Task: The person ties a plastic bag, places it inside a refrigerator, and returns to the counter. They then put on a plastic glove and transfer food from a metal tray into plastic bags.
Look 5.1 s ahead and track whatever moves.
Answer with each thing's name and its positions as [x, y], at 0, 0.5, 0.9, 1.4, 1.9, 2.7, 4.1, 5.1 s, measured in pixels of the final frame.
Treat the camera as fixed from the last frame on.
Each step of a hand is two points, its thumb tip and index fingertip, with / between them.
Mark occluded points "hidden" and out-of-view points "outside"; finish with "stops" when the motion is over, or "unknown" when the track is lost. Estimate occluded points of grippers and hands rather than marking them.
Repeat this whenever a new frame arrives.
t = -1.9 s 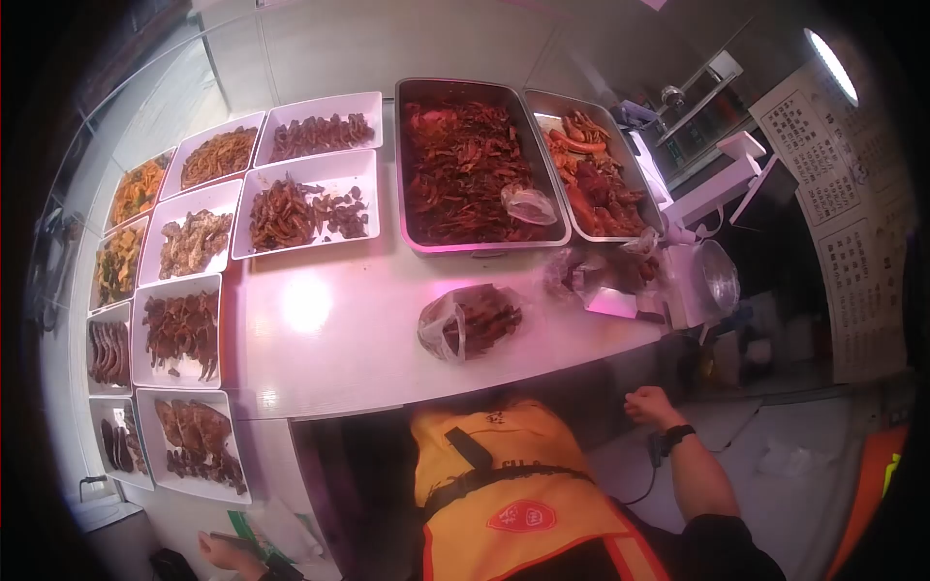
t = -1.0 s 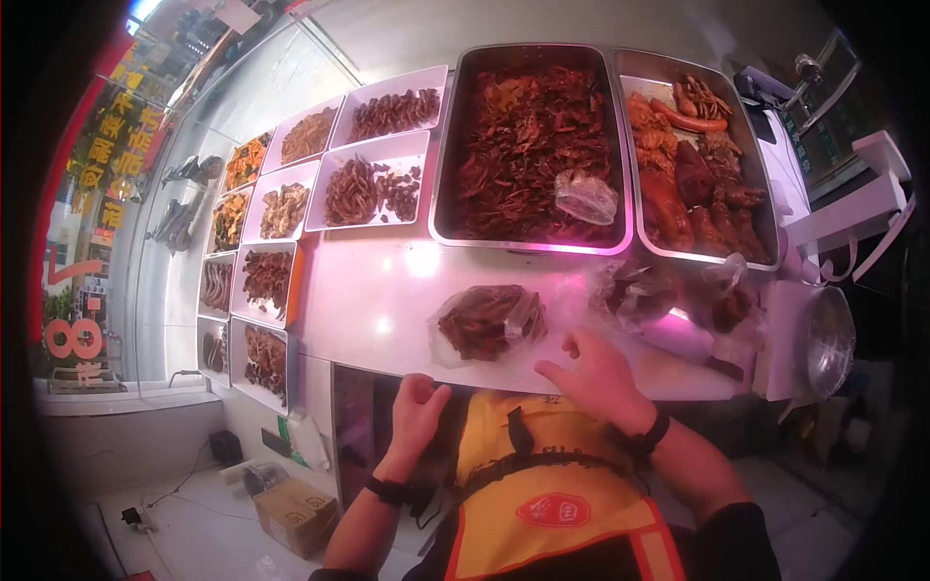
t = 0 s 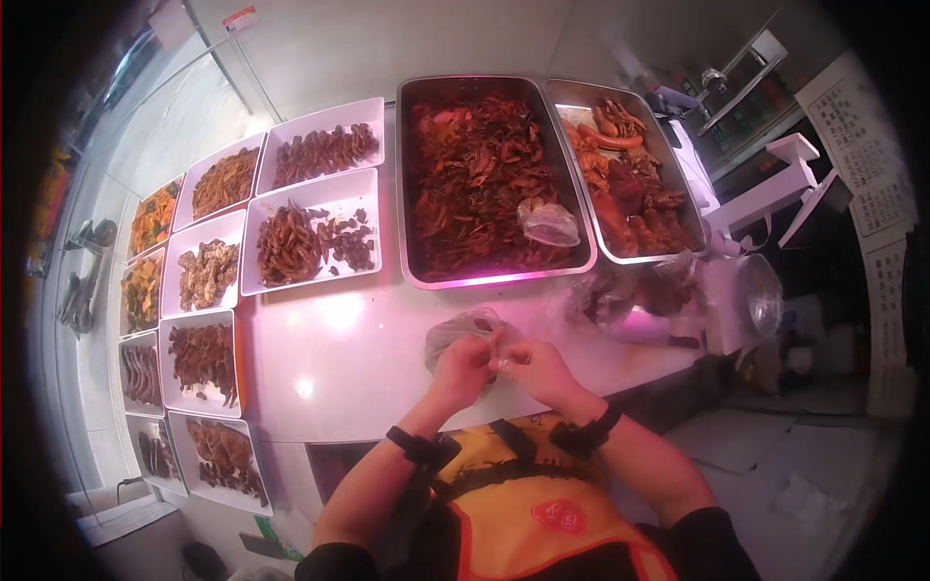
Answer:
clear plastic bag of braised meat strips: [468, 341] [478, 355] [473, 354] [477, 354] [476, 348] [782, 406] [795, 260] [817, 266]
left hand: [488, 364]/[493, 340] [457, 363]/[447, 366] [432, 340]/[433, 351] [459, 352]/[463, 341] [504, 373]/[509, 362] [787, 377]/[787, 404] [784, 232]/[780, 234] [820, 283]/[822, 287]
right hand: [495, 366]/[494, 360] [518, 330]/[527, 345] [515, 323]/[518, 333] [489, 351]/[498, 339] [508, 382]/[501, 374] [816, 415]/[814, 414] [815, 257]/[814, 259] [831, 256]/[829, 257]

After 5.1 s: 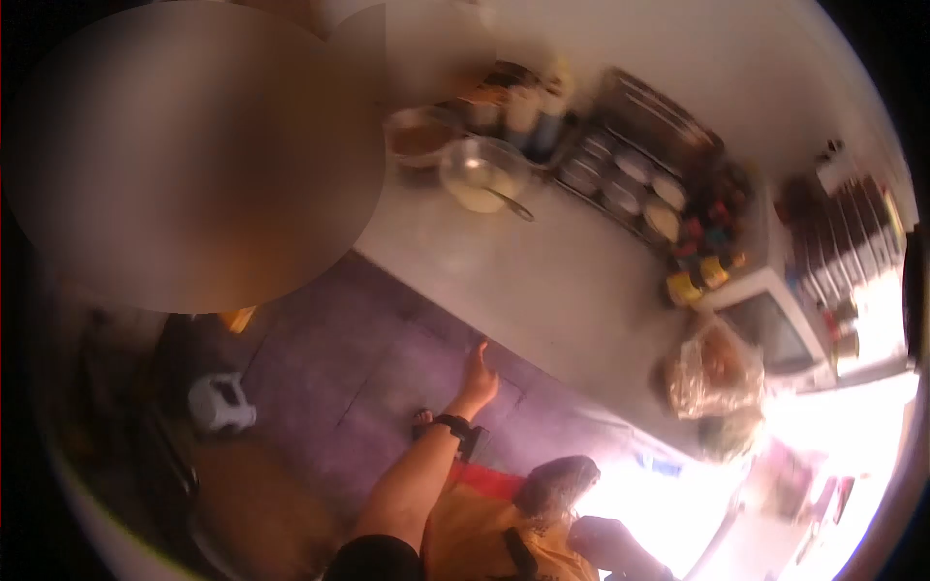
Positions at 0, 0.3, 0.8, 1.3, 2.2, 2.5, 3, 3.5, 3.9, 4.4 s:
clear plastic bag of braised meat strips: [555, 488] [512, 498] [471, 506] [527, 444] [550, 379] [535, 353] hidden hidden hidden hidden
steel refrigerator door: hidden hidden [578, 473] [600, 488] [600, 488] [600, 488] [616, 505] [615, 509] hidden hidden
left hand: [493, 372]/[483, 346] [479, 373]/[485, 350] [466, 505]/[477, 503] [500, 461]/[512, 460] [531, 385]/[541, 380] [531, 362]/[541, 354] [499, 418]/[506, 412] [443, 548]/[440, 536] [555, 577]/[555, 572] [723, 571]/[715, 566]
right hand: [577, 540]/[573, 534] [508, 544]/[514, 548] [445, 539]/[453, 535] [499, 467]/[512, 458] [544, 395]/[545, 385] [533, 397]/[541, 392] [605, 573]/[624, 576] outside/[544, 580] outside outside

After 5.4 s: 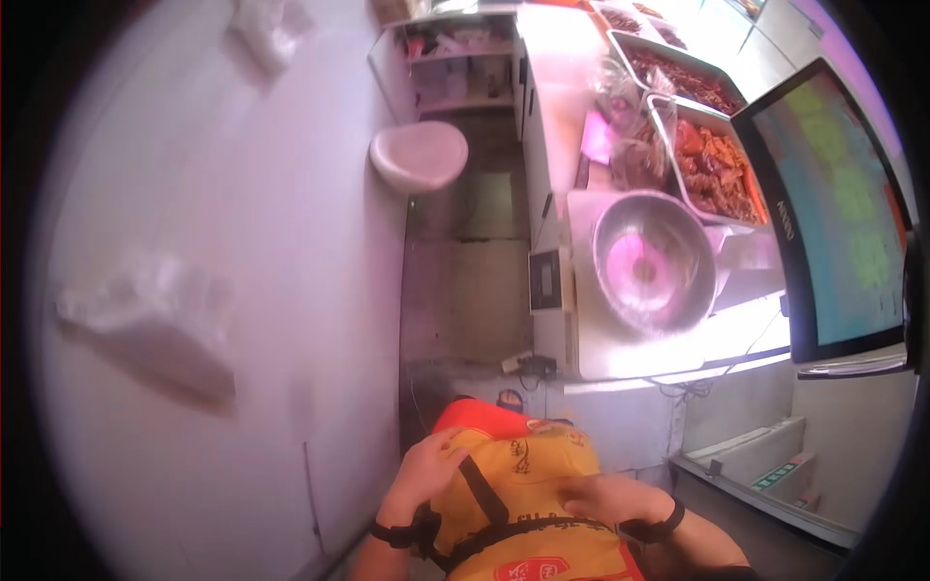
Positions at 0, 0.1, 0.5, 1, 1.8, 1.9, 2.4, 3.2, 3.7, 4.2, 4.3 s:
clear plastic bag of dark meat pieces: [613, 99] [613, 99] [613, 99] [613, 99] [613, 99] [613, 99] [613, 99] [611, 79] [596, 37] stops
clear plastic glove: hidden [661, 82] [661, 82] [661, 82] [661, 82] [661, 82] [661, 82] [661, 82] [661, 82] [668, 67] [669, 60]
left hand: [465, 452]/[456, 432] [446, 389]/[439, 373] [434, 149]/[436, 150] [504, 61]/[509, 65] [666, 99]/[661, 102] [669, 100]/[666, 105] [583, 62]/[588, 66] [610, 31]/[608, 34] [589, 13]/[590, 16] outside outside
right hand: [571, 508]/[566, 491] [559, 476]/[552, 464] [464, 254]/[466, 267] [588, 132]/[598, 148] [653, 160]/[650, 157] [659, 148]/[656, 145] [633, 155]/[640, 160] [632, 87]/[641, 94] [636, 52]/[639, 55] [667, 59]/[670, 66] [668, 52]/[673, 60]

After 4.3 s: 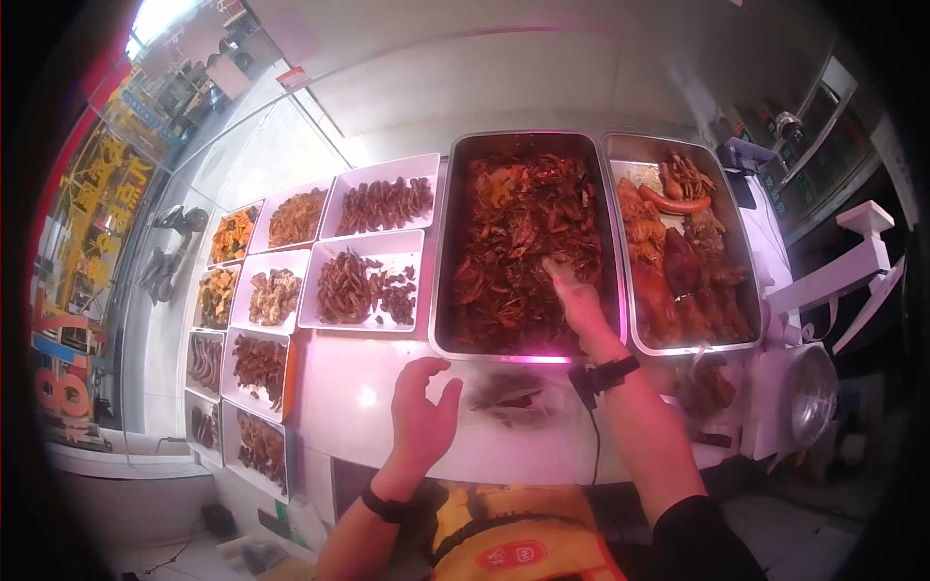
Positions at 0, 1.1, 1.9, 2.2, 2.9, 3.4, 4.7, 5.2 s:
clear plastic glove: [570, 288] [512, 273] [536, 289] [513, 288] [517, 294] [512, 311] [529, 333] [509, 353]
left hand: [456, 386]/[444, 365] [484, 351]/[483, 351] [499, 357]/[497, 353] [496, 366]/[492, 365] [496, 329]/[479, 328] [480, 316]/[485, 301] [460, 390]/[453, 372] [468, 390]/[468, 388]
right hand: [551, 281]/[550, 270] [499, 256]/[508, 236] [518, 259]/[521, 251] [497, 261]/[522, 247] [479, 297]/[507, 261] [481, 318]/[491, 297] [531, 289]/[542, 273] [488, 317]/[504, 293]

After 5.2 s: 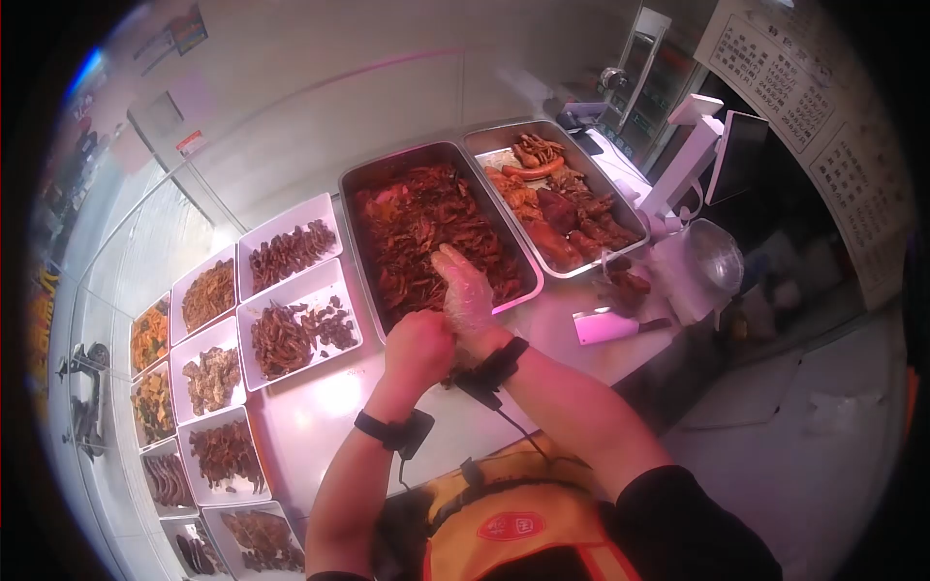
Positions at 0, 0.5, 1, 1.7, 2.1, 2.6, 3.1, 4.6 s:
clear plastic bag of dark meat pieces: [470, 373] [470, 373] [470, 373] [362, 387] [352, 390] stops
clear plastic bag of reddish-brown meat: [623, 285] [623, 285] [623, 285] [623, 285] [623, 285] [619, 280] [473, 370] [444, 362]
clear plastic glove: [465, 290] [486, 282] [626, 281] [668, 296] [732, 284] [753, 280] [631, 269] [422, 222]
left hand: [447, 333]/[445, 334] [462, 354]/[459, 347] [428, 348]/[430, 355] [323, 369]/[311, 364] [596, 279]/[577, 271] [654, 264]/[655, 272] [482, 353]/[488, 349] [404, 364]/[410, 361]
right hand: [440, 263]/[442, 248] [466, 262]/[468, 235] [634, 247]/[603, 239] [691, 259]/[657, 245] [753, 256]/[727, 239] [770, 259]/[750, 239] [629, 239]/[603, 232] [415, 232]/[416, 227]

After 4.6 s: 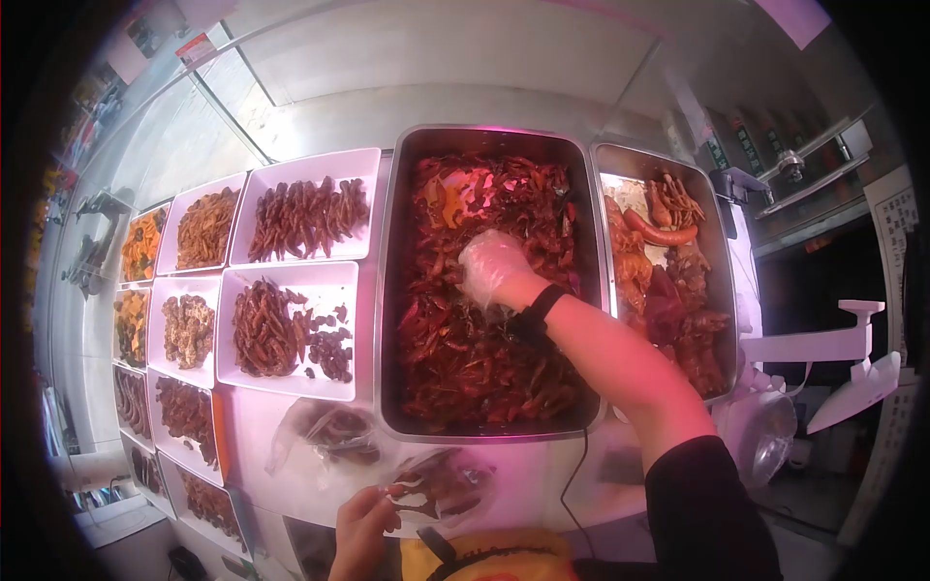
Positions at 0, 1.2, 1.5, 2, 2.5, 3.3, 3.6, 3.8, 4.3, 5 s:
clear plastic bag of reddish-brown meat: [440, 485] [438, 485] [433, 488] [434, 487] [439, 494] [419, 500] [415, 494] [421, 488] [432, 485] [425, 477]
clear plastic glove: [493, 267] [501, 310] [458, 227] [463, 232] [570, 295] [445, 519] [460, 508] [488, 497] [577, 387] [530, 281]
handful of braised meat pieces: hidden [468, 310] [429, 208] [483, 231] [546, 261] [408, 505] [413, 495] hidden hidden hidden
left hand: [388, 503]/[398, 492] [392, 506]/[401, 492] [398, 509]/[407, 494] [399, 512]/[410, 498] [396, 508]/[407, 493] [375, 515]/[386, 483] [365, 507]/[375, 474] [358, 497]/[371, 473] [374, 511]/[388, 493] [379, 505]/[388, 494]
right hand: [476, 282]/[481, 270] [474, 317]/[468, 304] [444, 237]/[439, 225] [460, 252]/[455, 239] [529, 271]/[534, 257] [398, 519]/[395, 509] [433, 508]/[428, 489] [454, 495]/[449, 477] [542, 395]/[533, 367] [497, 247]/[494, 261]

